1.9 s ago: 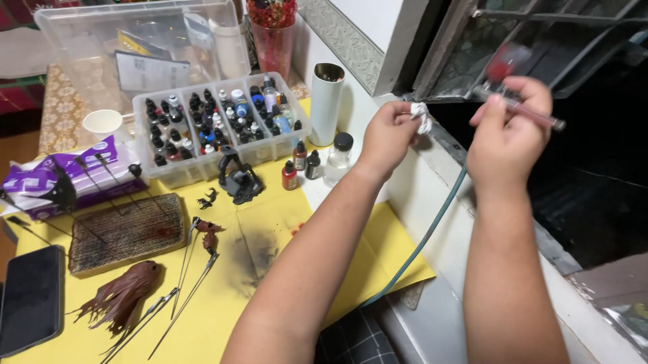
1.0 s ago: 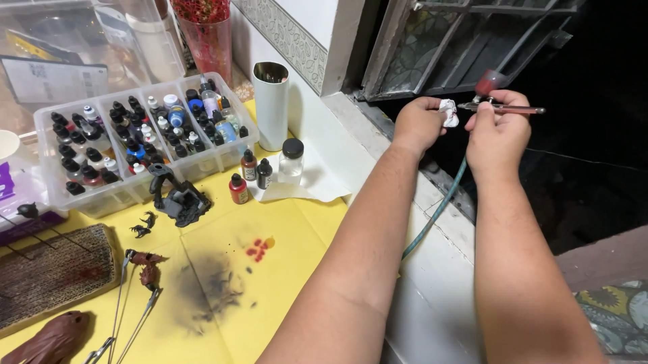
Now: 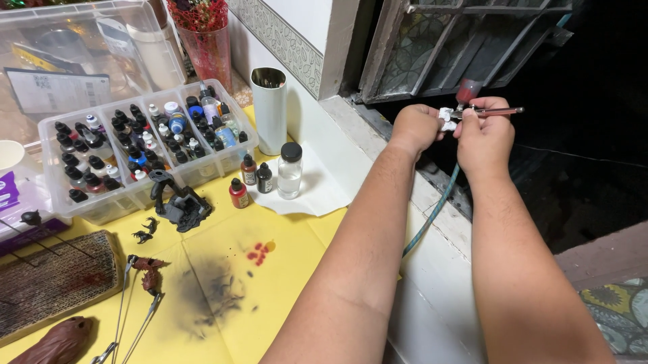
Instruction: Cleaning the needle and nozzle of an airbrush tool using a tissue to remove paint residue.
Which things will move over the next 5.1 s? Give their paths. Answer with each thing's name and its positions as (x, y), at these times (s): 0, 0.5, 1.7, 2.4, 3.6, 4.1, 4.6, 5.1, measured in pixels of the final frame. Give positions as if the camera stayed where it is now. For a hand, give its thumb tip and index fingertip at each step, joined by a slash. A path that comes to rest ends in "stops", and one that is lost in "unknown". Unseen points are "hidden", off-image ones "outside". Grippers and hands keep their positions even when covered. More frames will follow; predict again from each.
airbrush with red paint cup and hose: (478, 112) (478, 115) (482, 117) (480, 117) (479, 117) (480, 116) (487, 112) (444, 137)
crumpled paint-stained tissue: (447, 119) (446, 121) (449, 119) (448, 121) (447, 121) (448, 120) (415, 115) (373, 139)
left hand: (439, 124)/(445, 120) (439, 125)/(445, 123) (444, 122)/(445, 121) (441, 123)/(444, 121) (440, 124)/(444, 123) (441, 124)/(444, 122) (410, 121)/(408, 111) (364, 147)/(376, 139)
right hand: (471, 110)/(471, 102) (470, 112)/(474, 106) (472, 114)/(476, 103) (471, 114)/(475, 107) (471, 114)/(476, 106) (471, 113)/(476, 106) (477, 115)/(489, 111) (446, 148)/(452, 148)

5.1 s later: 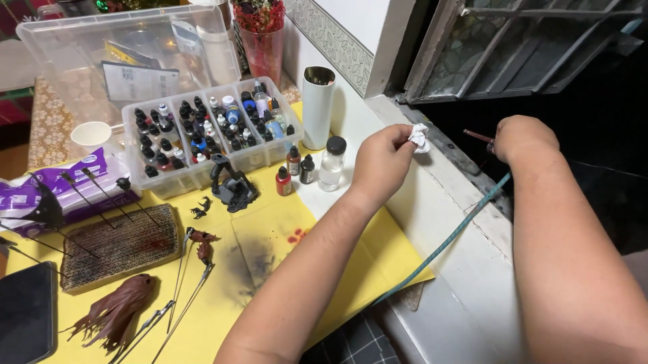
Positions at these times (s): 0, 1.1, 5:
airbrush with red paint cup and hose: (490, 142) (524, 129) hidden
crumpled paint-stained tissue: (419, 138) (457, 126) (256, 236)
left hand: (410, 145)/(422, 138) (446, 131)/(451, 133) (313, 289)/(303, 291)
right hand: (492, 152)/(498, 153) (519, 131)/(516, 128) unknown

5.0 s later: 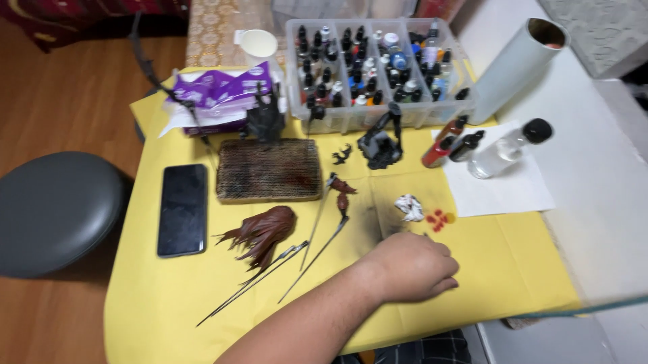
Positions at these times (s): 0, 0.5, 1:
left hand: (453, 281)/(433, 277) (446, 278)/(427, 274) (442, 277)/(420, 274)

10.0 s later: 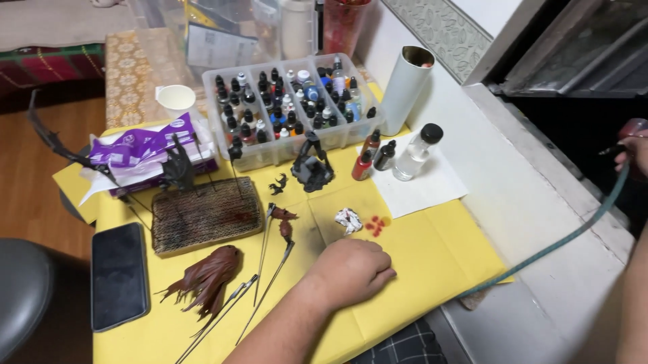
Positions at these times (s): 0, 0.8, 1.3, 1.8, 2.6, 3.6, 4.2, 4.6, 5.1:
airbrush with red paint cup and hose: (630, 142) outside (603, 186) (452, 254) (439, 240) (447, 232) stops
crumpled paint-stained tissue: (348, 219) (348, 219) (352, 224) (357, 230) stops
clean white tissue sheet: (104, 181) (104, 181) (104, 181) hidden hidden hidden (135, 171) (149, 158) (113, 130)
left hand: (392, 271)/(372, 278) (396, 280)/(376, 286) (363, 241)/(365, 241) (349, 235)/(352, 228) (351, 233)/(347, 232) (156, 256)/(157, 242) (96, 184)/(98, 195) (94, 178)/(104, 182) (35, 155)/(42, 155)
right hand: (621, 138)/(619, 140) (647, 131)/outside (574, 190)/(567, 180) (440, 255)/(434, 250) (431, 248)/(422, 243) (436, 239)/(427, 233) stops

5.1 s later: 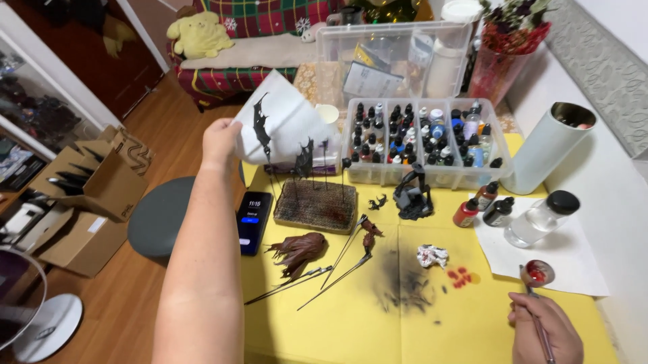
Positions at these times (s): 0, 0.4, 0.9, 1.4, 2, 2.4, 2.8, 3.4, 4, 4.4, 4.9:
airbrush with red paint cup and hose: (533, 303) (540, 308) (541, 304) (543, 304) (539, 306) (524, 318) (515, 317) (511, 326) (502, 324) (508, 331) (499, 333)
clean white tissue sheet: (280, 121) (153, 81) (208, 226) (228, 225) (165, 228) (361, 304) (458, 248) (498, 276) (497, 263) (493, 261) (478, 262)
left hand: (238, 125)/(241, 126) (130, 135)/(129, 119) (220, 226)/(189, 234) (247, 230)/(216, 230) (132, 265)/(142, 230) (324, 312)/(312, 307) (450, 258)/(461, 247) (495, 283)/(507, 282) (486, 280)/(494, 281) (455, 297)/(503, 289) (459, 283)/(481, 281)
right hand: (519, 307)/(509, 295) (522, 305)/(512, 295) (520, 307)/(515, 293) (528, 299)/(516, 291) (523, 304)/(513, 294) (507, 312)/(497, 302) (504, 311)/(492, 301) (503, 312)/(493, 313) (495, 312)/(482, 304) (489, 311)/(481, 304) (485, 316)/(474, 310)

